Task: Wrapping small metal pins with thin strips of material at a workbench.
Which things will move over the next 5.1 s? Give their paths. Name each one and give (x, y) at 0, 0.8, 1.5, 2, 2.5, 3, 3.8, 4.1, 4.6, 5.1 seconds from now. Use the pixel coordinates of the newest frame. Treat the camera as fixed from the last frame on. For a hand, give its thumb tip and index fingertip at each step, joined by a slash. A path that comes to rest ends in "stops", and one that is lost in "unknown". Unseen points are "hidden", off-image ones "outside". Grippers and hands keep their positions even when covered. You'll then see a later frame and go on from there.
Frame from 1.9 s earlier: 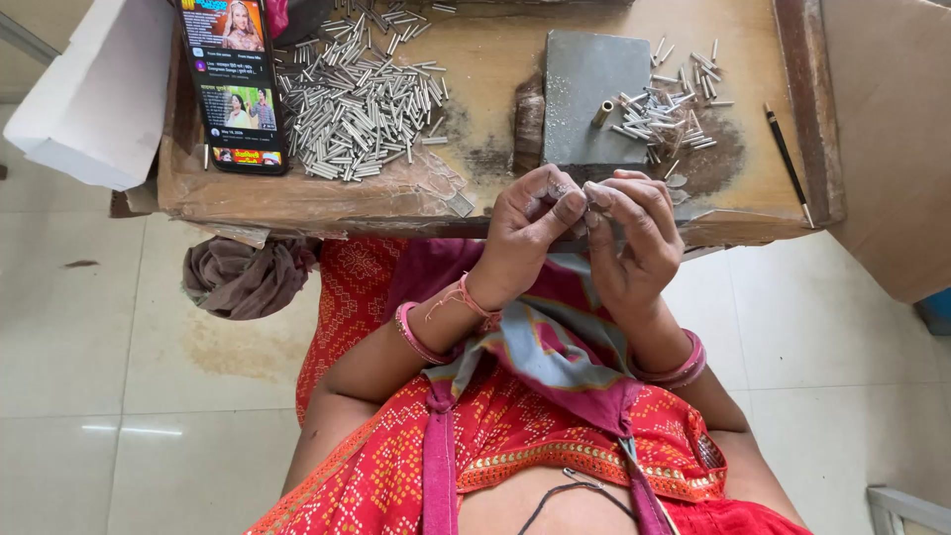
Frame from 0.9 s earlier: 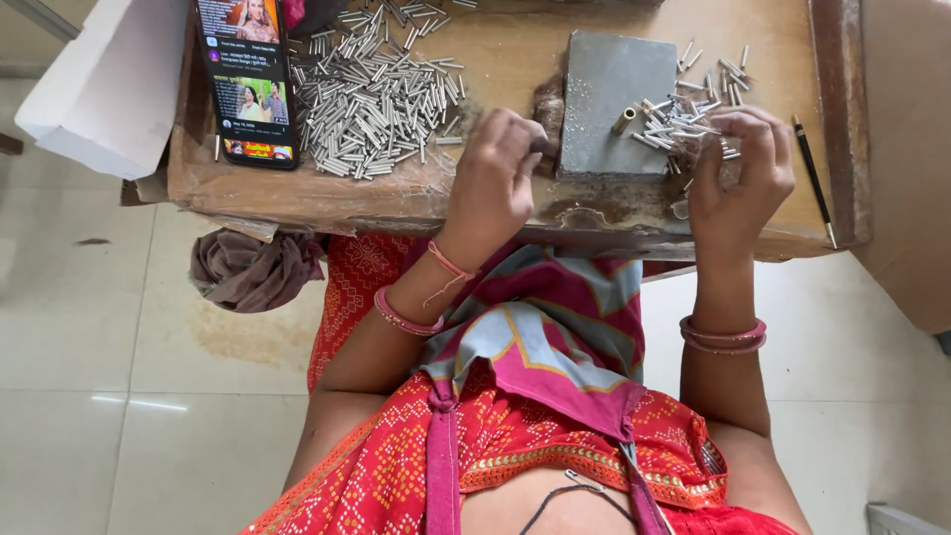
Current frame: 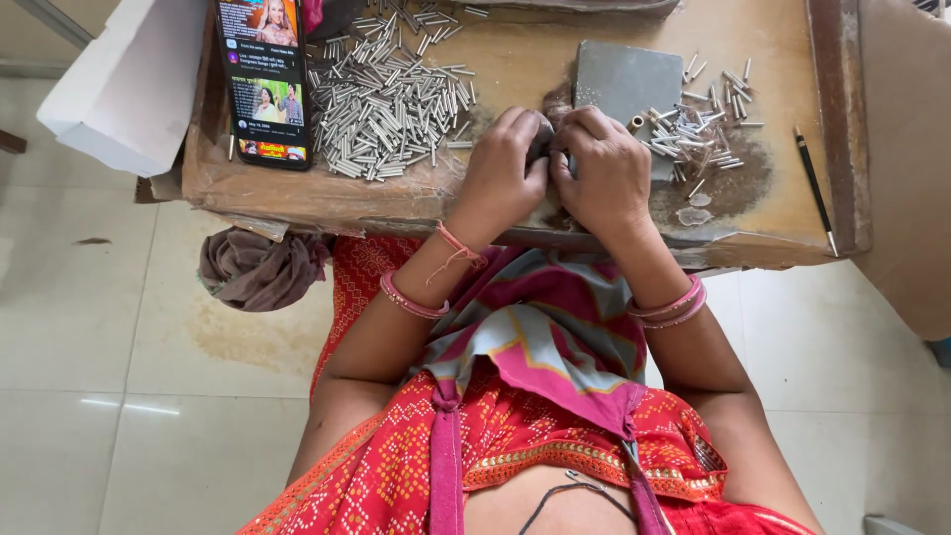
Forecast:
small metal pin: hidden hidden hidden hidden hidden (586, 192) (584, 208) (589, 215) stops
thin wisp of brown fibers: hidden (596, 189) (537, 159) (566, 204) (575, 216) (584, 201) (596, 219) stops
left hand: (541, 159)/(539, 133) (574, 187)/(582, 176) (510, 153)/(506, 145) (557, 202)/(557, 195) (453, 151)/(462, 137) (565, 200)/(576, 189) (574, 224)/(589, 215) (582, 220)/(567, 211) stops
right hand: (558, 154)/(559, 143) (600, 204)/(592, 191) (564, 190)/(566, 179) (575, 214)/(576, 193) (583, 212)/(585, 202) (592, 201)/(592, 196) (600, 227)/(603, 215) (623, 220)/(619, 211) (623, 219)/(624, 215) (606, 217)/(611, 213)

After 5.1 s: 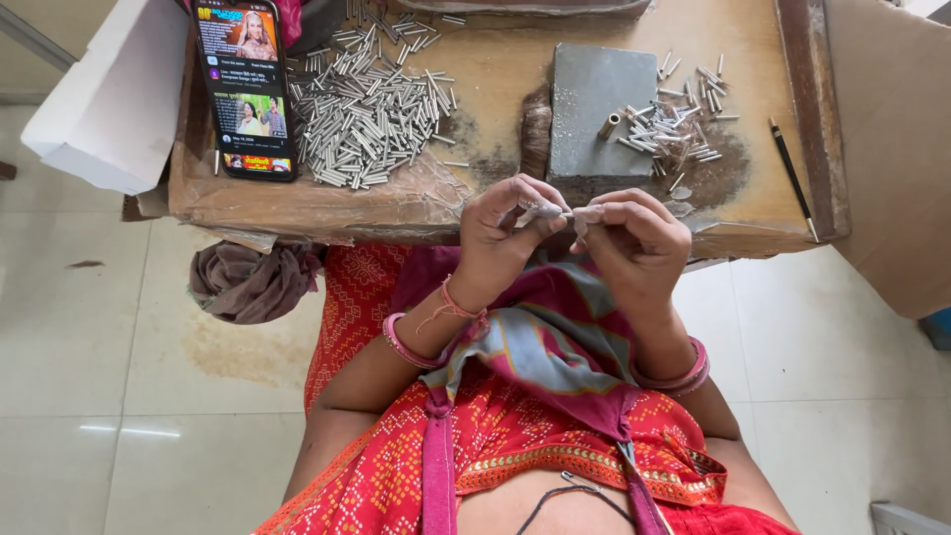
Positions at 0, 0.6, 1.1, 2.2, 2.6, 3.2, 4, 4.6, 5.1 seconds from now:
left hand: (562, 220)/(548, 217) (568, 226)/(559, 214) (571, 219)/(557, 213) (560, 212)/(550, 211) (555, 207)/(547, 211) (523, 226)/(523, 200) (551, 208)/(537, 222) (567, 223)/(549, 223) (554, 201)/(541, 207)
right hand: (585, 217)/(589, 213) (592, 220)/(588, 207) (588, 225)/(596, 212) (579, 226)/(606, 183) (589, 218)/(602, 217) (551, 205)/(545, 190) (573, 219)/(583, 216) (576, 226)/(584, 222) (569, 206)/(571, 200)

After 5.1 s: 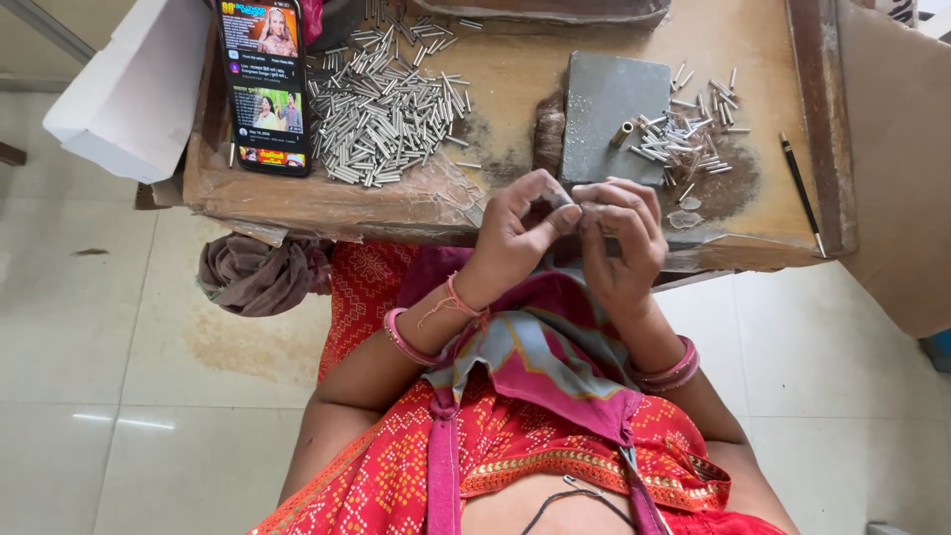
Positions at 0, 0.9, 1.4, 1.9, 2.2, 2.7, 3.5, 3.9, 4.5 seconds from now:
small metal pin: (468, 165) (468, 165) (468, 165) (468, 165) (468, 165) (468, 165) (468, 165) (468, 165) (512, 183)
thin wisp of brown fibers: hidden hidden hidden hidden (555, 206) (550, 225) (573, 202) (570, 219) (576, 208)
left hand: (568, 203)/(555, 209) (540, 54)/(564, 57) (537, 123)/(534, 117) (540, 157)/(535, 141) (542, 154)/(542, 144) (527, 164)/(528, 94) (561, 198)/(555, 189) (563, 225)/(557, 223) (547, 191)/(559, 177)
right hand: (585, 209)/(588, 203) (551, 167)/(551, 154) (549, 157)/(550, 142) (558, 153)/(562, 139) (563, 207)/(565, 195) (550, 230)/(550, 222) (569, 239)/(571, 220) (580, 223)/(585, 214) (584, 207)/(584, 204)

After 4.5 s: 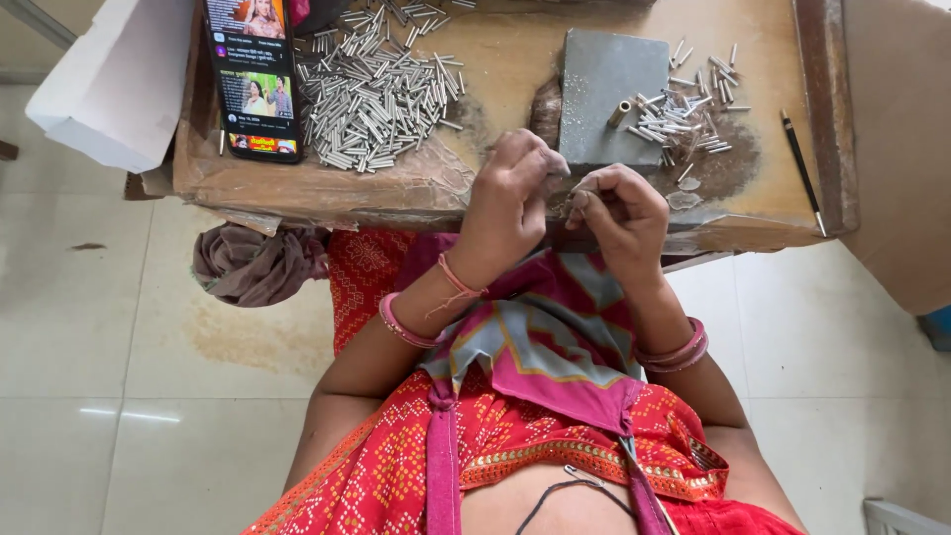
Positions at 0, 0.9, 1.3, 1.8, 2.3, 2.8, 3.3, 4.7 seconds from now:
small metal pin: (501, 161) (575, 200) (584, 209) (579, 211) (591, 219) (596, 218) (606, 220) hidden
thin wisp of brown fibers: (574, 199) (589, 211) (591, 215) (586, 216) hidden hidden hidden hidden
left hand: (543, 181)/(555, 168) (569, 219)/(583, 211) (577, 215)/(564, 206) (570, 216)/(559, 209) (581, 221)/(573, 216) (593, 222)/(583, 212) (603, 220)/(583, 227) (527, 175)/(525, 120)
right hand: (581, 197)/(582, 194) (602, 220)/(603, 208) (612, 213)/(612, 203) (594, 214)/(598, 209) (606, 220)/(606, 205) (609, 219)/(622, 211) (613, 221)/(622, 217) (682, 116)/(684, 113)

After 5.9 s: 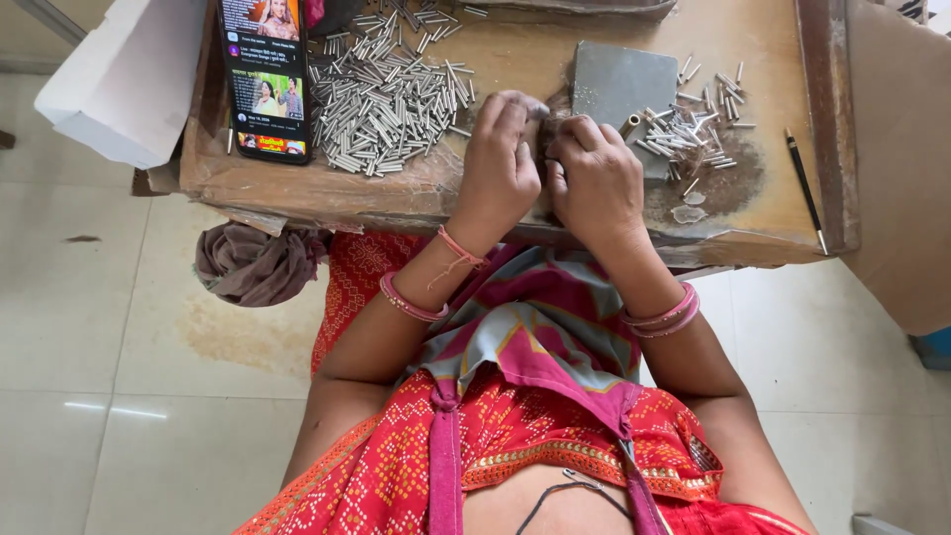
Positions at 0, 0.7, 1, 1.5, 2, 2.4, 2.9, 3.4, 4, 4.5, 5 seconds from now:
small brass tube: (629, 126) (629, 126) (629, 126) (629, 126) (629, 126) (629, 126) (629, 126) (629, 126) (625, 127) (599, 143) (602, 137)
thin wisp of brown fibers: hidden (578, 167) (592, 207) (586, 198) (534, 170) (549, 200) (576, 216) (591, 208) (618, 215) (627, 154) hidden
left hand: (518, 150)/(535, 101) (548, 166)/(547, 138) (581, 211)/(593, 195) (576, 199)/(574, 186) (512, 167)/(509, 160) (543, 192)/(539, 194) (463, 139)/(476, 117) (583, 208)/(587, 217) (598, 146)/(626, 105) (604, 153)/(588, 137) (598, 158)/(593, 138)
right hand: (554, 166)/(553, 151) (591, 163)/(593, 157) (601, 208)/(591, 202) (593, 202)/(602, 192) (568, 189)/(572, 178) (558, 212)/(565, 185) (585, 206)/(589, 199) (597, 209)/(601, 204) (640, 191)/(640, 188) (637, 145)/(634, 148) (612, 141)/(608, 128)

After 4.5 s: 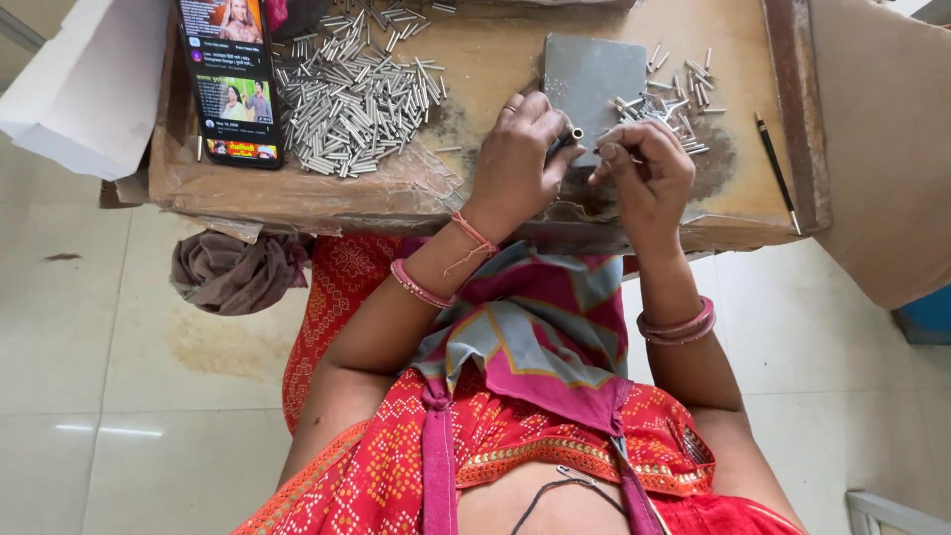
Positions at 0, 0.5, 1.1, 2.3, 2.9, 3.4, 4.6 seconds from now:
small metal pin: (447, 149) (447, 149) (447, 149) (447, 149) hidden hidden (580, 217)
thin wisp of brown fibers: (599, 149) hidden hidden (569, 203) (560, 210) (575, 213) (586, 221)
left hand: (577, 148)/(560, 133) (571, 154)/(565, 134) (569, 151)/(560, 134) (564, 203)/(558, 208) (509, 175)/(519, 158) (562, 218)/(576, 198) (572, 221)/(559, 213)
right hand: (608, 139)/(605, 143) (584, 136)/(578, 123) (589, 149)/(580, 112) (584, 212)/(589, 201) (566, 212)/(571, 205) (592, 204)/(585, 201) (600, 224)/(602, 216)

